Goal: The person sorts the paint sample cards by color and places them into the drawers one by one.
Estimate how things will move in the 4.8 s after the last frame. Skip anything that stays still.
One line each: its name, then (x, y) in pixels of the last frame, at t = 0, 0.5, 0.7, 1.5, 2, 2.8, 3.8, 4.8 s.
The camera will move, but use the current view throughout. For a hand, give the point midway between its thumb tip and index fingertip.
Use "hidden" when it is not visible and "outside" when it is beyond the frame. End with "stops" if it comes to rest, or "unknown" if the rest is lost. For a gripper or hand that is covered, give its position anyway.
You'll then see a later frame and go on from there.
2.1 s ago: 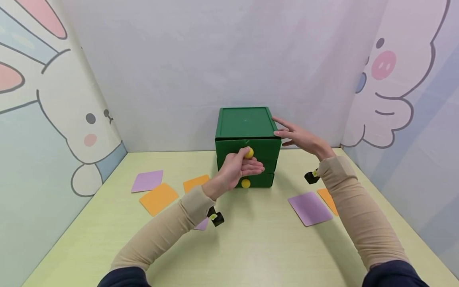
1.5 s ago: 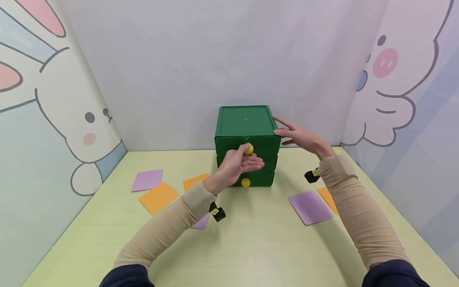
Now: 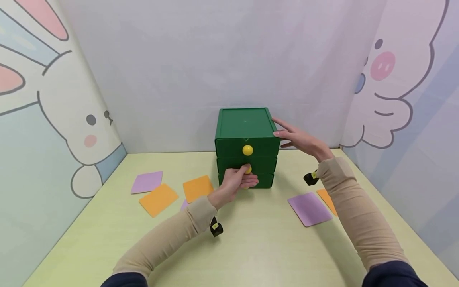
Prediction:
green middle drawer with yellow knob: (247, 166) (247, 170) (248, 173) (248, 177) (250, 181) stops
left hand: (252, 169) (253, 173) (253, 176) (255, 189) (256, 197) (259, 206) (239, 178) (202, 187)

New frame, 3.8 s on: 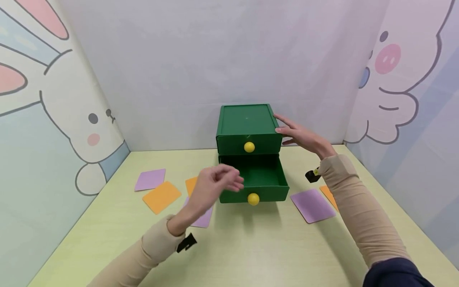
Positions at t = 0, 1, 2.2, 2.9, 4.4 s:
orange paint sample card: (193, 186) (202, 185) (198, 182) (198, 175) (237, 171)
left hand: (240, 176) (204, 185) (201, 177) (201, 173) (237, 175)

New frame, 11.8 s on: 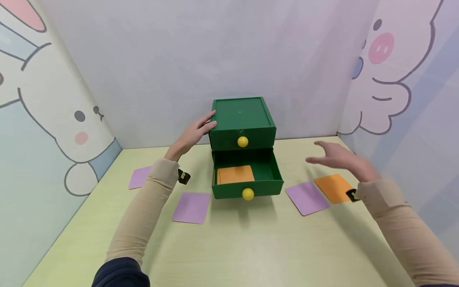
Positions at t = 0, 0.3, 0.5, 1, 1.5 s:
orange paint sample card: (336, 188) (336, 188) (336, 189) (335, 188) (323, 168)
right hand: (312, 151) (329, 181) (332, 187) (332, 188) (322, 166)

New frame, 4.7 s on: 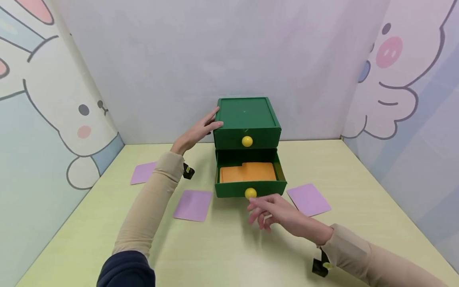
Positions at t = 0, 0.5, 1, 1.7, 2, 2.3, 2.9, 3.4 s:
green middle drawer with yellow knob: (250, 177) (250, 177) (250, 175) (249, 171) (248, 168) (247, 165) (247, 162) hidden
right hand: (248, 209) (246, 199) (246, 194) (245, 184) (244, 179) (243, 174) (243, 169) unknown

